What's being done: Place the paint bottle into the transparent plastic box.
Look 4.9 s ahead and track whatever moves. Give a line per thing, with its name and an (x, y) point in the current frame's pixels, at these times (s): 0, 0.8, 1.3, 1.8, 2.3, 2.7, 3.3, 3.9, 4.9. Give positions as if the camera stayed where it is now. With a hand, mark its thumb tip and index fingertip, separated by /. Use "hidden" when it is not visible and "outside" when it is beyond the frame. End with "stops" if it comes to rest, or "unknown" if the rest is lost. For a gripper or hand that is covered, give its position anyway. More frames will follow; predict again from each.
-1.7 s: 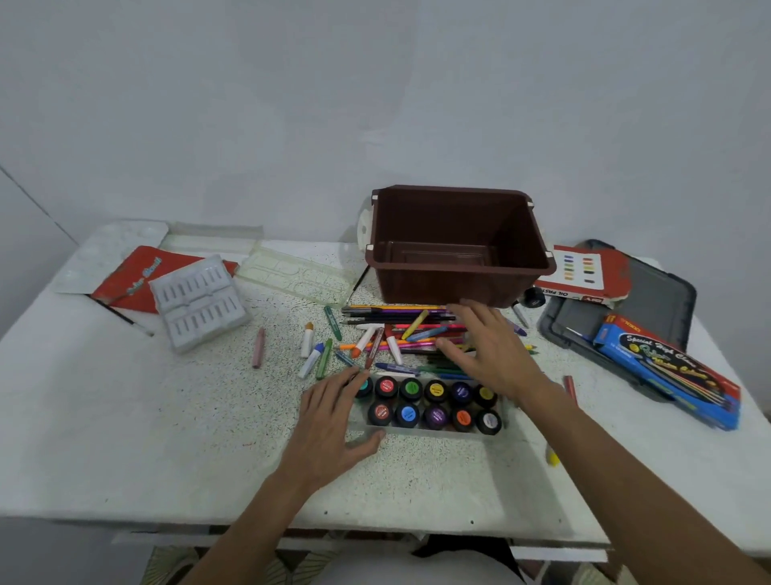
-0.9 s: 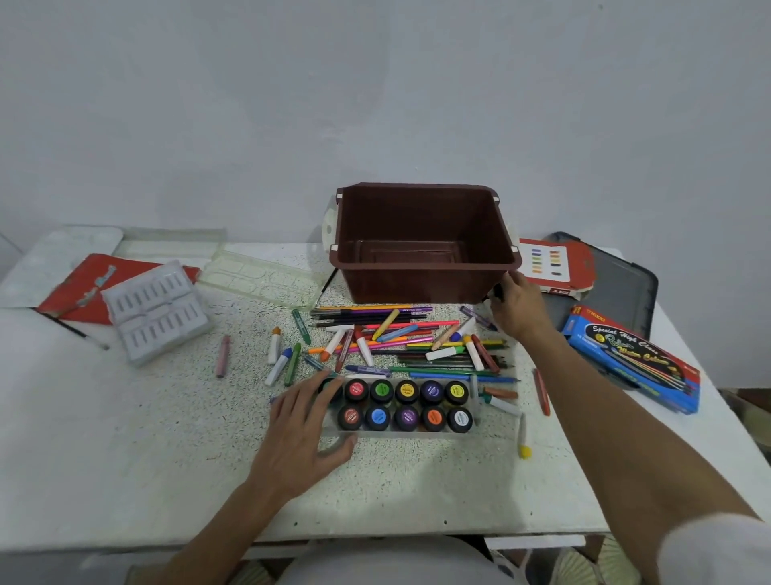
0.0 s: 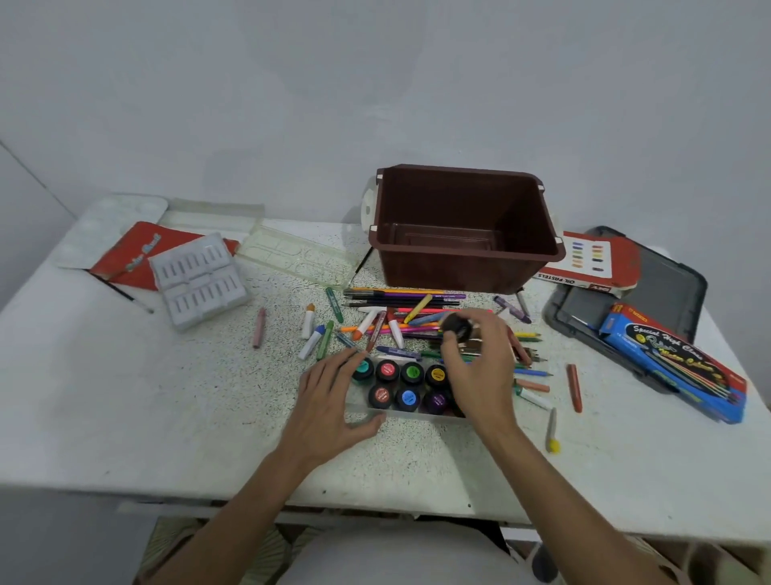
black paint bottle: (455, 327) (361, 390) (354, 395) (359, 396) (359, 396) (359, 396) (359, 396) (359, 396) hidden
left hand: (384, 415)/(364, 353) (381, 416)/(346, 337) (381, 415)/(349, 340) (373, 399)/(362, 357) (360, 389)/(361, 356) (360, 375)/(363, 363) (360, 373)/(370, 359) (358, 375)/(367, 363) (380, 379)/(382, 356)
right hand: (450, 334)/(453, 316) (359, 393)/(356, 379) (362, 399)/(362, 394) (410, 388)/(405, 366) (382, 419)/(379, 376) (380, 405)/(381, 382) (382, 404)/(384, 390) (382, 405)/(382, 393) (398, 374)/(396, 366)

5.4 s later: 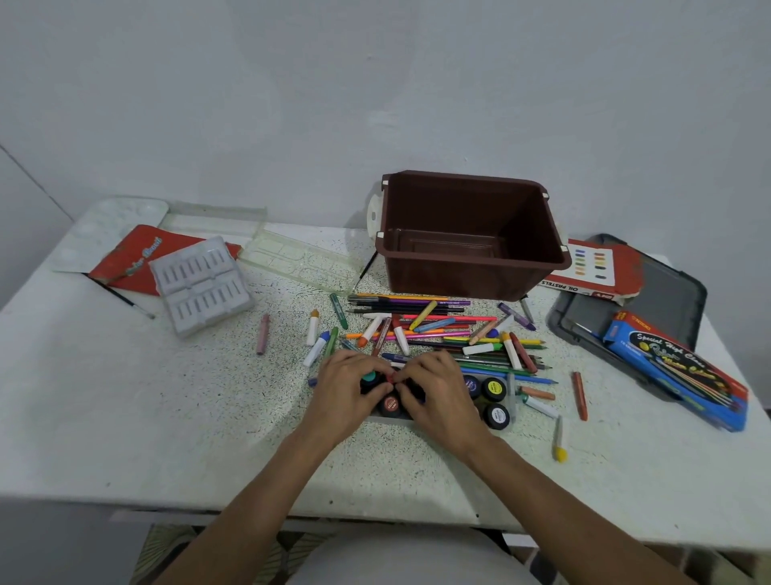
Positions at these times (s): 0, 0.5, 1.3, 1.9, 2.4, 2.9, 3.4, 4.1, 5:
left hand: (390, 383)/(392, 367) (392, 382)/(393, 366) (406, 411)/(396, 362) (407, 411)/(398, 362) (401, 405)/(402, 364) (420, 424)/(419, 378) (423, 422)/(419, 378) (440, 436)/(434, 382) (446, 442)/(440, 385)
right hand: (399, 384)/(396, 378) (404, 385)/(400, 378) (421, 392)/(420, 373) (417, 398)/(418, 380) (431, 412)/(430, 381) (450, 432)/(446, 406) (445, 391)/(443, 380) (463, 408)/(467, 371) (470, 396)/(476, 395)

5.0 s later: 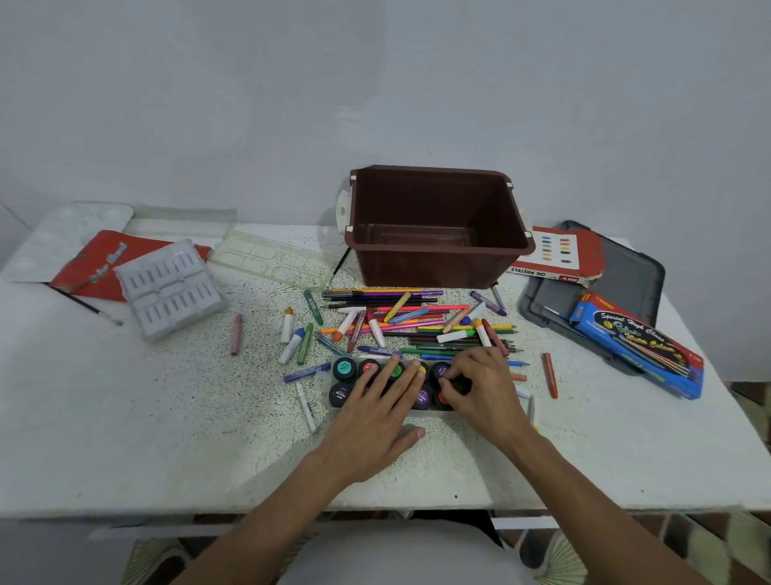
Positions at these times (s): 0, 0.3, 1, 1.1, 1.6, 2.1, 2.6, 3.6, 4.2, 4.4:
left hand: (422, 427)/(415, 373) (420, 426)/(414, 372) (421, 424)/(414, 372) (421, 424)/(414, 372) (420, 424)/(413, 372) (420, 425)/(414, 372) (421, 425)/(414, 374) (400, 414)/(388, 362) (381, 398)/(374, 344) (315, 325)/(307, 298)
right hand: (445, 382)/(450, 380) (447, 380)/(450, 380) (437, 414)/(444, 372) (450, 404)/(453, 370) (468, 407)/(470, 392) (471, 408)/(470, 393) (467, 382)/(465, 373) (415, 416)/(434, 366) (419, 406)/(428, 368) (394, 374)/(399, 344)

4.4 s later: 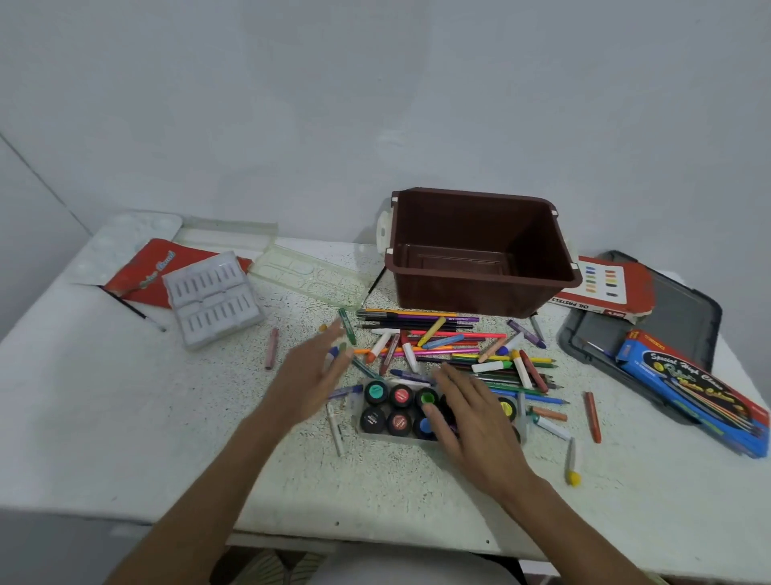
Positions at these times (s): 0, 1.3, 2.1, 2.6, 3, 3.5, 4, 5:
clear paint box lid: (311, 275) (302, 274) (424, 377) (457, 389) (468, 394) (450, 411) stops
left hand: (351, 347)/(343, 318) (236, 236)/(238, 245) (339, 358)/(349, 354) (362, 360)/(378, 359) (367, 362)/(378, 377) (370, 402)/(369, 382) (377, 393)/(363, 390) (458, 421)/(444, 383)
right hand: (429, 404)/(434, 372) (362, 284)/(366, 276) (505, 365)/(496, 357) (551, 379)/(537, 370) (563, 390)/(552, 404) (534, 419)/(529, 418) (521, 435)/(507, 417) (513, 435)/(521, 416)

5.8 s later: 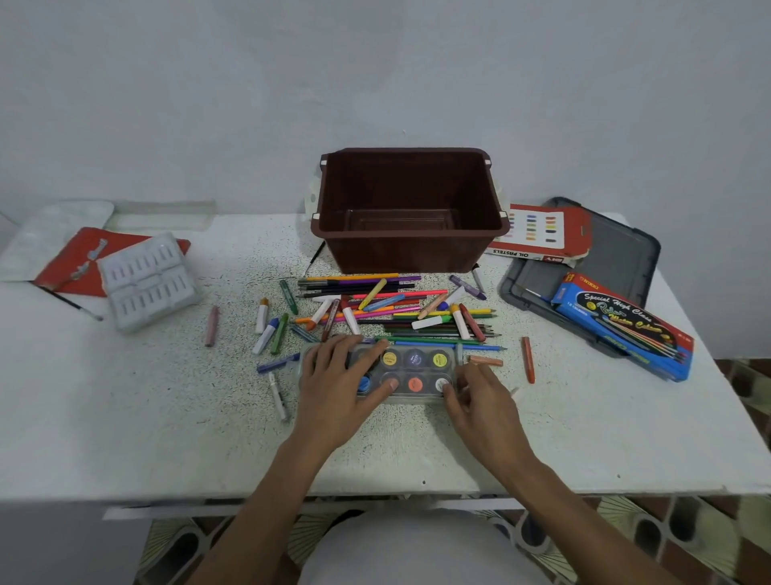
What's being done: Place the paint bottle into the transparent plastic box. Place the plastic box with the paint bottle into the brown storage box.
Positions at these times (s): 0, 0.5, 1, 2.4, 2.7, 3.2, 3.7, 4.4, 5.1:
transparent box of paint bottles: (384, 373) (384, 373) (384, 373) (391, 338) (404, 221) (406, 210) (405, 235) (404, 232) (398, 232)
clear paint box lid: (384, 369) (376, 368) (373, 368) (390, 334) (403, 215) (406, 206) (405, 232) stops
left hand: (391, 375)/(380, 341) (341, 370)/(321, 345) (333, 369)/(292, 340) (342, 376)/(352, 316) (357, 253)/(361, 186) (377, 234)/(375, 180) (374, 240)/(378, 213) (384, 217)/(373, 213) (290, 168)/(298, 170)
right hand: (447, 384)/(457, 392) (405, 398)/(407, 351) (408, 395)/(408, 349) (440, 365)/(416, 311) (453, 247)/(437, 179) (440, 233)/(436, 178) (430, 240)/(426, 216) (441, 215)/(433, 219) (396, 179)/(396, 184)

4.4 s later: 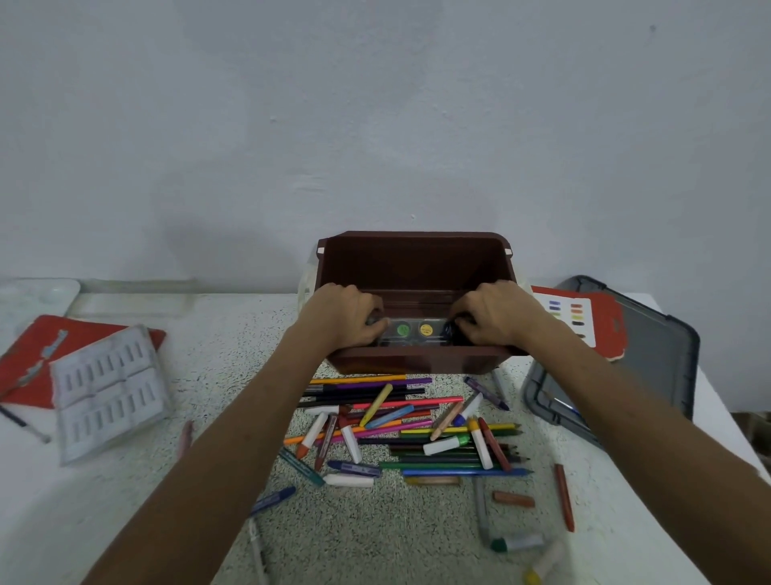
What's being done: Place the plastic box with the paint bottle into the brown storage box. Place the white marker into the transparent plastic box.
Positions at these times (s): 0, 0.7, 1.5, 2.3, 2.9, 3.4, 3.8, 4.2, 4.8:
clear ribbed plastic marker box: (133, 299) (133, 299) (138, 296) (177, 306) (183, 337) (275, 457) (334, 510) (369, 530) (393, 562)
left hand: (390, 314)/(377, 302) (281, 271)/(291, 272) (88, 298)/(84, 291) (118, 300)/(116, 289) (88, 338)/(84, 318) (196, 486)/(190, 453) (291, 557)/(299, 496) outside/(363, 525) outside/(377, 512)
right hand: (457, 313)/(447, 312) (407, 284)/(407, 287) (158, 298)/(162, 286) (204, 305)/(215, 295) (230, 333)/(246, 306) (350, 450)/(343, 438) (414, 506)/(409, 491) (405, 554)/(390, 540) (420, 559)/(392, 553)

